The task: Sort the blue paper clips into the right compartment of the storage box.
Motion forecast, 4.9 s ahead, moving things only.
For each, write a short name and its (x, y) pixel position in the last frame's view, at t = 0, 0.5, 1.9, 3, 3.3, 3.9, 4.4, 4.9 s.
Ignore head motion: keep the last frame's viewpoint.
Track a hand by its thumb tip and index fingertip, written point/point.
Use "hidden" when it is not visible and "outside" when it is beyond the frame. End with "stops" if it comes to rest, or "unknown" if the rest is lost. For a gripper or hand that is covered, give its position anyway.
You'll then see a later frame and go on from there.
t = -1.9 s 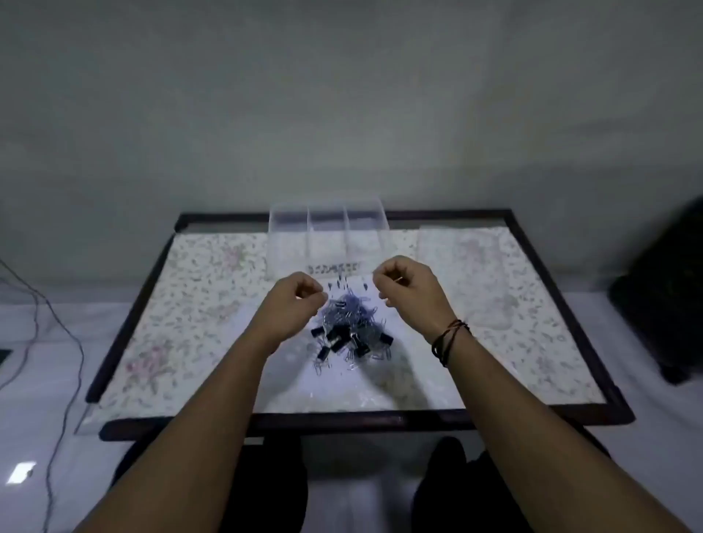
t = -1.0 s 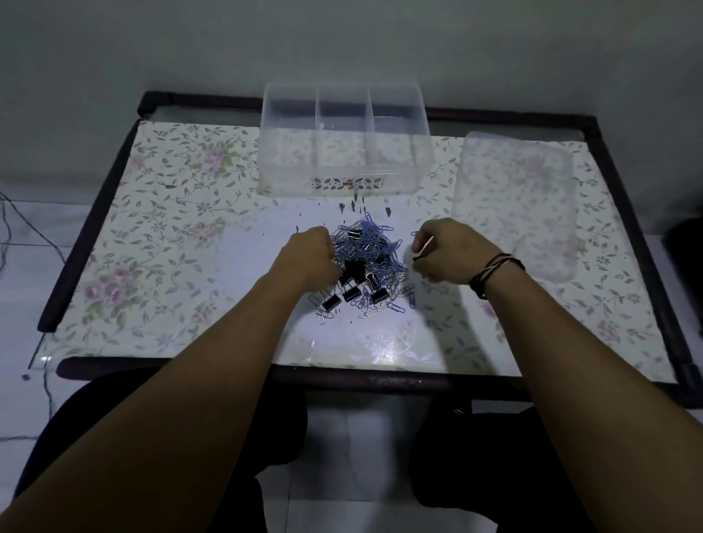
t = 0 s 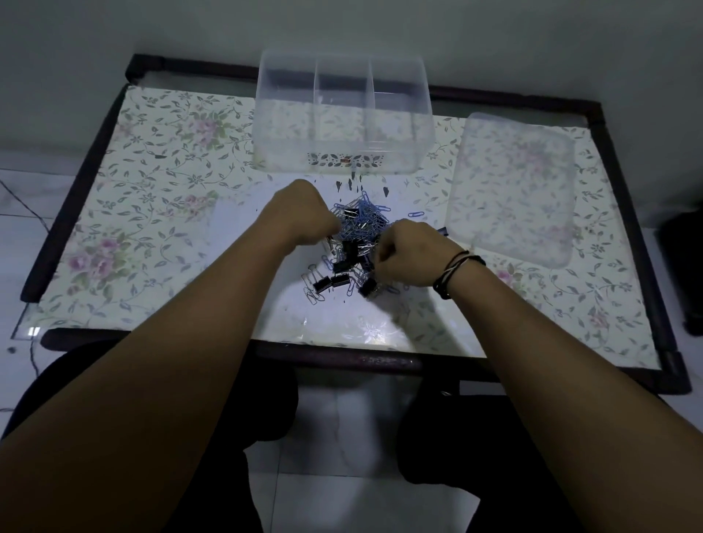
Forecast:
black binder clip: (368, 287) (347, 293) (407, 238) hidden hidden hidden hidden (452, 255)
black binder clip: hidden hidden hidden hidden (366, 264) (364, 261) (365, 252) (432, 210)
black binder clip: (322, 285) (322, 285) hidden (281, 247) stops
left hand: (335, 227)/(325, 226) (314, 228)/(310, 219) (327, 291)/(318, 271) (289, 240)/(271, 237) (321, 233)/(312, 221) (338, 251)/(328, 237) (299, 221)/(297, 219) (315, 227)/(306, 211)
right hand: (381, 268)/(381, 269) (348, 286)/(371, 258) (396, 248)/(400, 234) (377, 223)/(374, 217) (430, 222)/(429, 210) (376, 260)/(361, 252) (360, 267)/(365, 252) (441, 212)/(431, 205)

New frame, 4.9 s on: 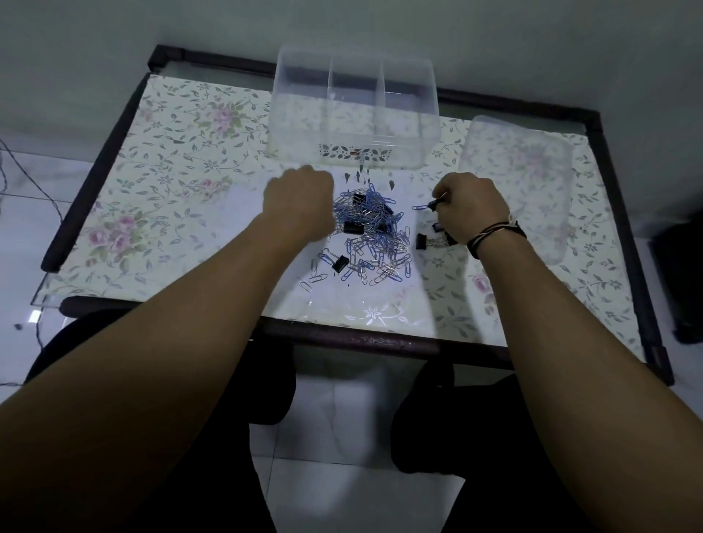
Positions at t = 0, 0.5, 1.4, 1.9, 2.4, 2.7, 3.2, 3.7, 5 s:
left hand: (324, 213)/(316, 197) (337, 258)/(342, 250) (346, 212)/(340, 217) (357, 188)/(345, 201) (355, 200)/(350, 205) (346, 206)/(339, 210) (350, 213)/(346, 218) (354, 216)/(353, 221) (358, 237)/(355, 219)
right hand: (444, 204)/(434, 197) (380, 234)/(385, 226) (386, 242)/(391, 242) (397, 249)/(377, 237) (394, 232)/(403, 217) (417, 214)/(408, 203) (421, 223)/(384, 215) (416, 215)/(406, 205) (392, 223)/(384, 209)

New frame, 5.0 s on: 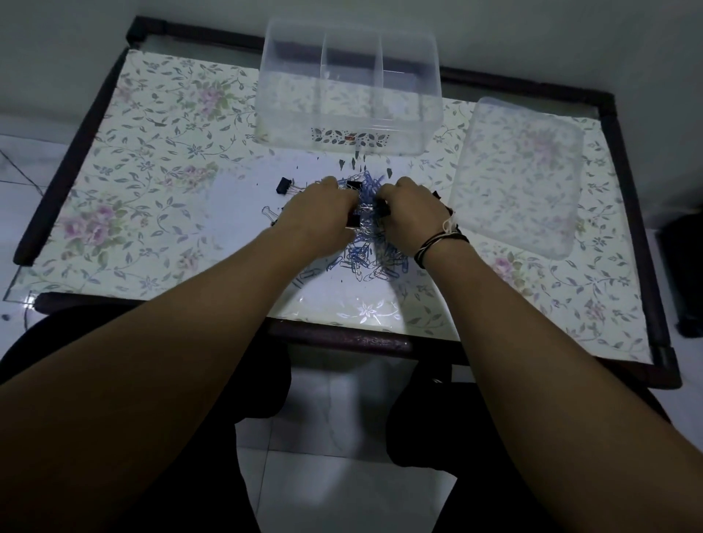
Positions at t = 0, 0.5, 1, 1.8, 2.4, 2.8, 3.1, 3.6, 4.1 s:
blue paper clips: (368, 229) (368, 229) (368, 229) (368, 229) (368, 229) (368, 229) (368, 205) (365, 205) (378, 188)
black binder clip: (381, 207) (405, 193) (430, 197) stops
black binder clip: (354, 186) (354, 186) (354, 186) (358, 196) (381, 180) (424, 195) (424, 185) stops
black binder clip: (353, 221) hidden hidden hidden hidden (284, 185) stops
left hand: (352, 230)/(350, 210) (354, 224)/(335, 219) (327, 181)/(310, 195) (309, 183)/(296, 164) (317, 184)/(308, 175) (368, 231)/(366, 196) (362, 235)/(361, 210) (348, 210)/(346, 209) (356, 191)/(350, 187)
right hand: (389, 215)/(380, 199) (402, 201)/(388, 198) (444, 193)/(442, 190) (372, 205)/(363, 189) (385, 183)/(371, 182) (425, 207)/(422, 197) (369, 241)/(383, 211) (389, 225)/(383, 221) (409, 204)/(407, 204)

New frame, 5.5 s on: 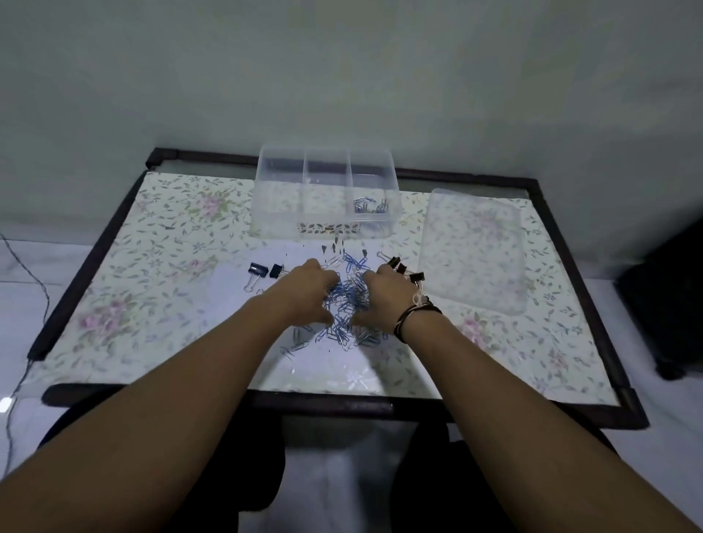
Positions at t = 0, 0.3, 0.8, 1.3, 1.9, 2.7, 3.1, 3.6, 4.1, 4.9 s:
blue paper clips: (347, 298) (347, 290) (359, 259) (377, 182) (349, 301) (349, 290) (364, 232) (375, 197) (345, 290) (351, 271)
left hand: (334, 321)/(333, 283) (339, 295)/(337, 282) (337, 257)/(335, 255) (370, 179)/(365, 175) (323, 334)/(314, 303) (335, 289)/(332, 294) (349, 232)/(347, 232) (366, 191)/(358, 182) (334, 320)/(326, 283) (331, 275)/(338, 276)
right hand: (354, 320)/(367, 289) (350, 297)/(351, 292) (380, 265)/(374, 261) (388, 185)/(388, 184) (367, 346)/(384, 339) (368, 300)/(363, 305) (382, 248)/(383, 247) (395, 191)/(395, 187) (354, 305)/(363, 282) (372, 268)/(368, 272)

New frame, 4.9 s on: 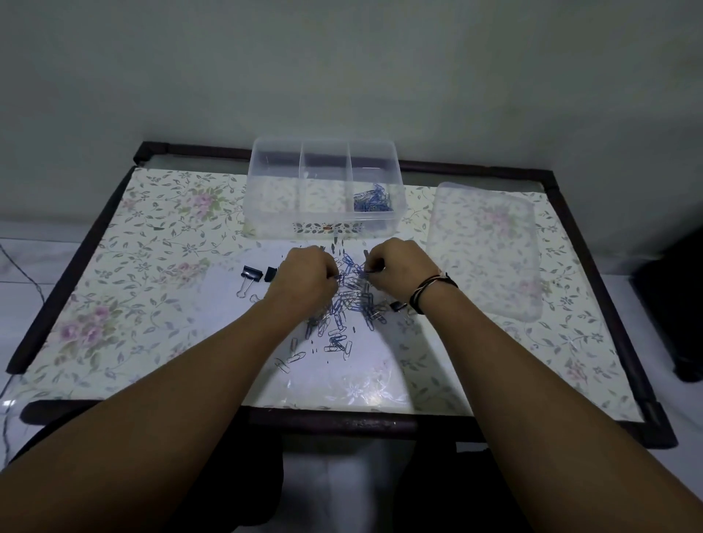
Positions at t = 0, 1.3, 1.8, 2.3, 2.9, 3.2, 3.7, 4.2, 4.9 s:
blue paper clips: (351, 275) (340, 306) (340, 299) (342, 290) (371, 179) (374, 198) (345, 307) (344, 297) (348, 265)
left hand: (329, 279)/(337, 280) (322, 348)/(313, 303) (329, 312)/(324, 295) (318, 295)/(324, 299) (359, 170)/(357, 170) (364, 179)/(361, 170) (341, 341)/(325, 295) (327, 302)/(325, 296) (328, 282)/(328, 283)
right hand: (374, 272)/(369, 275) (352, 342)/(372, 300) (352, 303)/(346, 282) (364, 288)/(358, 294) (388, 182)/(385, 184) (393, 188)/(384, 183) (358, 326)/(370, 300) (340, 312)/(345, 289) (368, 263)/(365, 265)

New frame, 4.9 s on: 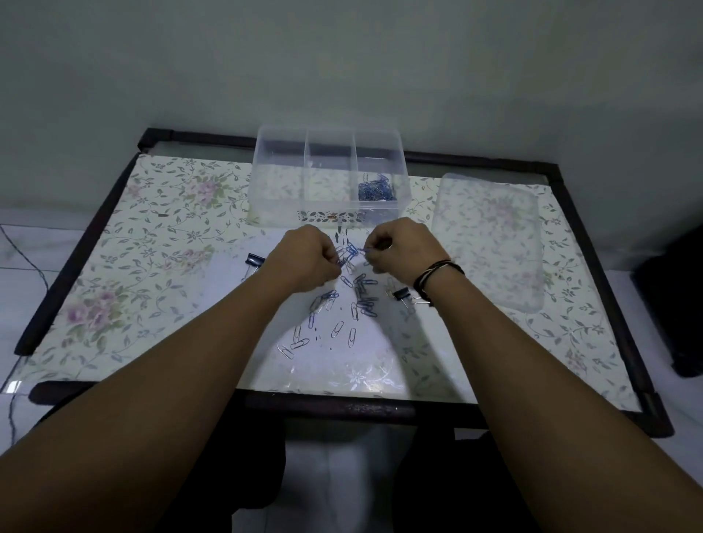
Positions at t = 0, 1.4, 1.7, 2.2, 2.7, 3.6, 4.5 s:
blue paper clips: (351, 254) (353, 286) (354, 293) (344, 286) (375, 183) (375, 191) (375, 191)
left hand: (332, 271)/(332, 272) (329, 290)/(332, 280) (341, 317)/(331, 285) (325, 287)/(331, 291) (364, 187)/(360, 181) (332, 306)/(329, 287) (343, 282)/(339, 265)
right hand: (372, 252)/(369, 254) (371, 287)/(352, 277) (352, 330)/(367, 285) (364, 285)/(355, 286) (393, 186)/(390, 183) (405, 288)/(401, 264) (409, 295)/(383, 284)

